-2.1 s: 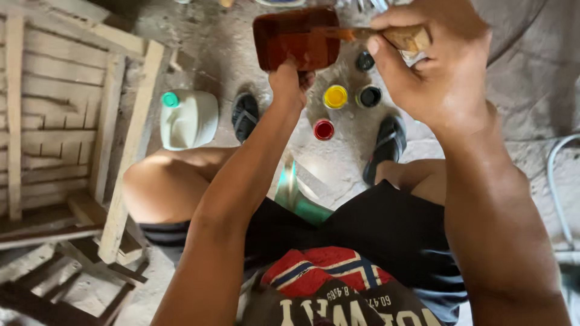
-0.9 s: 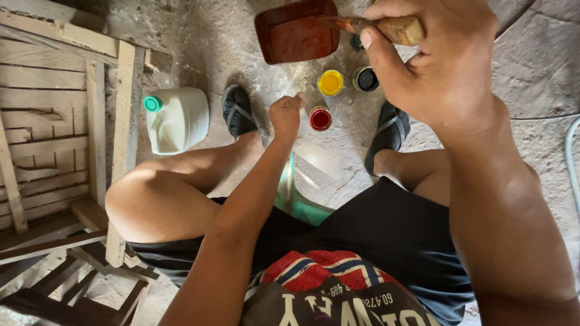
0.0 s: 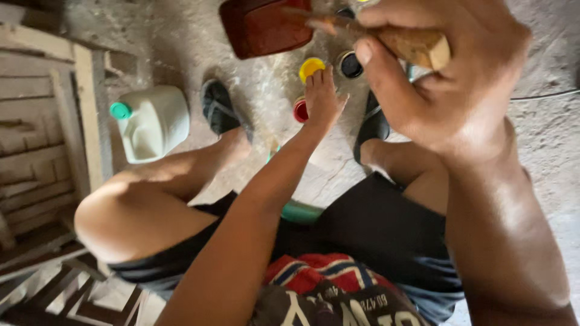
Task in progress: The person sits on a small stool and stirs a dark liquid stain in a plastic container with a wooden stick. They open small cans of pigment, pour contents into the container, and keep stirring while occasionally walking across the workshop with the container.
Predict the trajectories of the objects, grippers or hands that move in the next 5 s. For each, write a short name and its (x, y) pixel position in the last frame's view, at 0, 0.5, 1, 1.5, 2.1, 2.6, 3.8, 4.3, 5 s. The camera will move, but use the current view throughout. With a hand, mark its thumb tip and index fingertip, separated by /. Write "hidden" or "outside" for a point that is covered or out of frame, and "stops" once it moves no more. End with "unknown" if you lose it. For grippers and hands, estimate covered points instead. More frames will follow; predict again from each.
wooden stirring stick: (362, 33) (436, 29) (403, 46) (371, 93) (316, 147) (299, 165) outside (304, 107) outside
small can of black pigment: (350, 64) (350, 89) (351, 119) (217, 52) (249, 27) (250, 27) (217, 5) stops
left hand: (350, 96)/(332, 64) (368, 78)/(349, 51) (346, 136)/(345, 89) (247, 73)/(186, 23) (267, 53)/outside (267, 51)/outside (236, 31)/outside (236, 36)/outside (235, 34)/outside
right hand: (382, 37)/(383, 19) (433, 33)/(443, 15) (436, 48)/(449, 36) (405, 114)/(417, 106) (331, 171)/(340, 169) (304, 189)/(306, 183) outside (359, 149)/(352, 144) outside

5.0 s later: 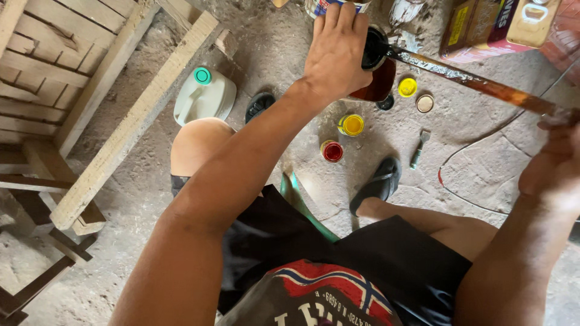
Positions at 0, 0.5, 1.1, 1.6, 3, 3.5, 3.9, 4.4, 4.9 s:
rectangular stain mixing container: (376, 83) (376, 83) (376, 83) (376, 83) (376, 83) (376, 83) (376, 83) (365, 77) (354, 75)
wooden stirring stick: (476, 83) (485, 83) (413, 79) (406, 79) hidden (467, 72) (454, 69) (434, 67) (408, 89)
small can of black pigment: (372, 48) (361, 32) (361, 2) (360, 9) (359, 174) (379, 152) (373, 149) stops
left hand: (365, 71)/(361, 27) (357, 55)/(349, 11) (349, 26)/outside (340, 24)/outside (350, 186)/(366, 157) (376, 154)/(385, 142) (383, 160)/(381, 128) (351, 92)/(354, 91) (337, 95)/(345, 93)
right hand: (568, 129)/(557, 125) (577, 116)/(563, 112) (401, 71)/(402, 69) (394, 72)/(396, 69) unknown

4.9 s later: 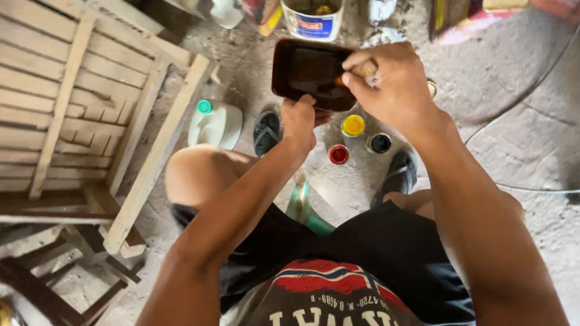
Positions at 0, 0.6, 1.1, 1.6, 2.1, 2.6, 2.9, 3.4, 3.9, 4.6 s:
rectangular stain mixing container: (314, 74) (282, 56) (274, 54) (272, 78) (277, 89) (282, 82) (279, 78) (278, 54) (251, 19) (246, 23)
wooden stirring stick: (355, 74) (326, 60) (315, 60) (312, 71) (327, 82) (325, 70) (319, 72) (353, 26) (405, 16) (402, 17)
left hand: (313, 96)/(322, 94) (289, 82)/(289, 73) (287, 77)/(279, 67) (284, 82)/(279, 77) (292, 86)/(298, 86) (296, 86)/(297, 81) (296, 86)/(293, 79) (294, 80)/(300, 75) (279, 52)/(285, 48) (277, 54)/(282, 48)
right hand: (350, 74)/(355, 67) (328, 57)/(331, 53) (315, 56)/(316, 49) (315, 69)/(314, 66) (315, 83)/(316, 74) (326, 75)/(325, 69) (320, 74)/(320, 69) (376, 36)/(379, 23) (467, 60)/(482, 37) (467, 54)/(483, 33)

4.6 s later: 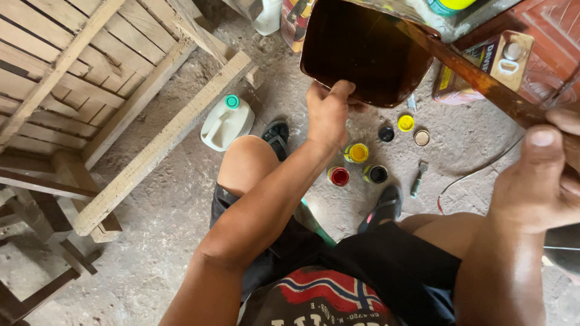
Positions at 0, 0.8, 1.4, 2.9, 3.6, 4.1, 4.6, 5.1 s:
rectangular stain mixing container: (367, 53) (360, 109) (358, 116) (359, 113) (376, 80) (477, 79) (509, 100) (547, 85)
wooden stirring stick: (489, 88) (407, 117) (386, 125) (369, 137) (408, 95) (534, 70) (562, 75) outside
small can of red pigment: (338, 176) (338, 176) (338, 176) (335, 84) (345, 73) (352, 66) (376, 93) (379, 91)
left hand: (349, 81)/(353, 77) (341, 120)/(344, 122) (344, 164)/(323, 147) (334, 105)/(326, 67) unknown
right hand: (541, 131)/(553, 119) (405, 123)/(410, 116) (376, 130)/(380, 123) (359, 133)/(356, 124) (396, 99)/(394, 90) (521, 89)/(523, 83) (551, 101)/(549, 89) outside

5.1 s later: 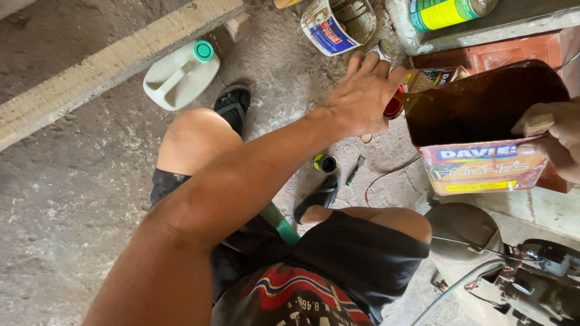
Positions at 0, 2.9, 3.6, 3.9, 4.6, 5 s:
rectangular stain mixing container: (485, 129) (353, 112) stops
wooden stirring stick: (535, 124) (420, 141) (434, 170) (434, 170) (447, 158) (424, 142)
small can of red pigment: (393, 103) hidden (377, 101) (375, 101) (357, 91) (344, 98)
right hand: (523, 143)/(523, 133) (428, 151)/(433, 152) (430, 169)/(438, 167) (432, 171)/(436, 167) (461, 164)/(459, 162) (438, 148)/(434, 149)

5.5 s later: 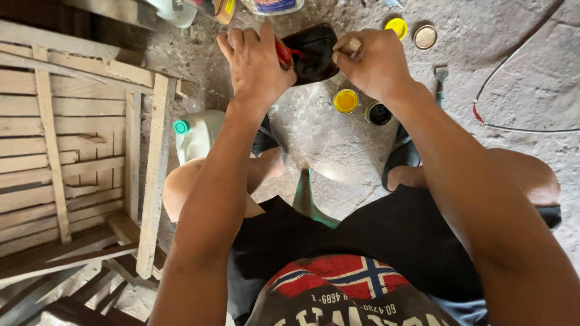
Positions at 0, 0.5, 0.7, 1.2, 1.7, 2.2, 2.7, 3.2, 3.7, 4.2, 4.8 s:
wooden stirring stick: (349, 47) (329, 55) (327, 58) (334, 59) (330, 63) (326, 65) (324, 67) (320, 71) (337, 47) (325, 52) (343, 41)
small can of red pigment: (283, 53) (280, 51) (283, 57) (285, 54) (288, 53) (291, 52) (292, 52) (294, 55) (257, 67) (298, 135) (319, 137)
left hand: (287, 70)/(269, 36) (282, 64)/(259, 19) (282, 64)/(263, 20) (285, 61)/(264, 4) (287, 60)/(268, 6) (287, 62)/(268, 9) (287, 61)/(267, 21) (288, 60)/(267, 18) (272, 84)/(234, 43) (304, 148)/(293, 115) (331, 137)/(300, 112)
right hand: (338, 55)/(339, 45) (317, 56)/(318, 46) (315, 58)/(315, 48) (321, 61)/(322, 52) (315, 67)/(313, 56) (315, 70)/(312, 61) (312, 68)/(308, 60) (311, 70)/(308, 62) (337, 50)/(333, 43) (335, 53)/(332, 44) (350, 49)/(345, 38)

